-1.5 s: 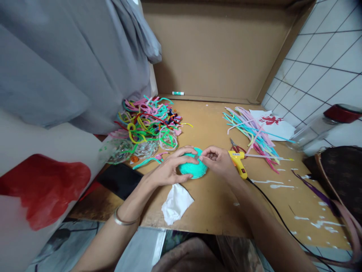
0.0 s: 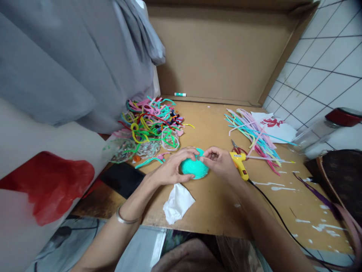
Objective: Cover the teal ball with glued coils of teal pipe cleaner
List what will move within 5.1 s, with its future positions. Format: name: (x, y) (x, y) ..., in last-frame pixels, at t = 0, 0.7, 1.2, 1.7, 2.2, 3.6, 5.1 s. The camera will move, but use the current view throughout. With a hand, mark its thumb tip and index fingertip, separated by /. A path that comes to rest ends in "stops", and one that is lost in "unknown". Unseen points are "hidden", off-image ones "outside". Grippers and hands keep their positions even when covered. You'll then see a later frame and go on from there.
left hand: (195, 177)/(196, 162) (196, 178)/(196, 164) (196, 178)/(196, 162) (195, 177)/(195, 163) (195, 176)/(195, 161) (198, 168)/(199, 160) (194, 168)/(197, 162)
right hand: (200, 159)/(204, 159) (200, 159)/(204, 159) (201, 159)/(204, 159) (201, 159)/(204, 159) (201, 157)/(204, 158) (204, 155)/(204, 158) (210, 153)/(211, 156)

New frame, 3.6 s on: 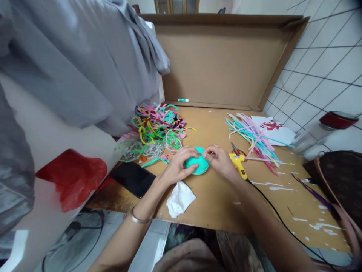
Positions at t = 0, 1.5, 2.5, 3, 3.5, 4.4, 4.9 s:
yellow hot glue gun: (238, 161) (238, 161) (235, 149) (227, 151) stops
left hand: (198, 166)/(198, 159) (194, 167)/(197, 162) (196, 175)/(195, 161) stops
right hand: (204, 155)/(203, 158) (208, 154)/(210, 156) (232, 157)/(239, 154) (224, 158)/(231, 156) (225, 159)/(231, 157) stops

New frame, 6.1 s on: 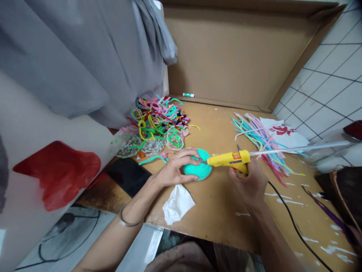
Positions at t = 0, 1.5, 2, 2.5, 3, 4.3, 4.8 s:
yellow hot glue gun: (233, 159) (238, 157) (244, 159) (233, 164) (238, 173) stops
right hand: (234, 166)/(238, 163) (236, 165)/(242, 164) (240, 163)/(247, 164) (233, 162)/(235, 163) (207, 164)/(208, 165) (209, 162)/(204, 167) (208, 163)/(204, 166)

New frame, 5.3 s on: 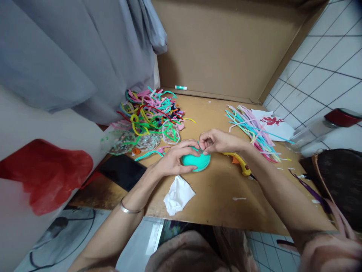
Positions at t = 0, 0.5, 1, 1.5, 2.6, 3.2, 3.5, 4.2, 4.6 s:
left hand: (197, 169)/(200, 158) (197, 169)/(199, 158) (197, 170)/(199, 158) (197, 169)/(199, 159) (197, 170)/(200, 159) (184, 164)/(196, 158) (181, 162)/(197, 156) (184, 156)/(195, 153) (183, 158)/(196, 157)
right hand: (205, 155)/(205, 152) (204, 157)/(205, 150) (202, 159)/(204, 150) (202, 159)/(203, 150) (205, 157)/(200, 143) (199, 154)/(205, 147) (198, 153)/(208, 150) stops

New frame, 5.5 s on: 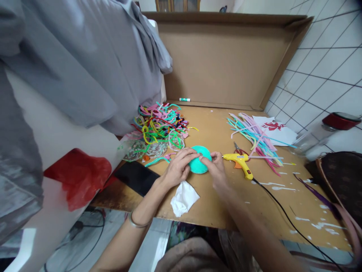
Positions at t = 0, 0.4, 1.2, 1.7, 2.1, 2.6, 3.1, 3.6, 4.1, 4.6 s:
left hand: (188, 163)/(202, 155) (193, 167)/(202, 158) (198, 170)/(198, 152) (197, 170)/(197, 153) (198, 170)/(199, 154) (199, 169)/(200, 153) (200, 169)/(199, 152) (199, 165)/(201, 149) (199, 166)/(200, 151) (200, 168)/(203, 153)

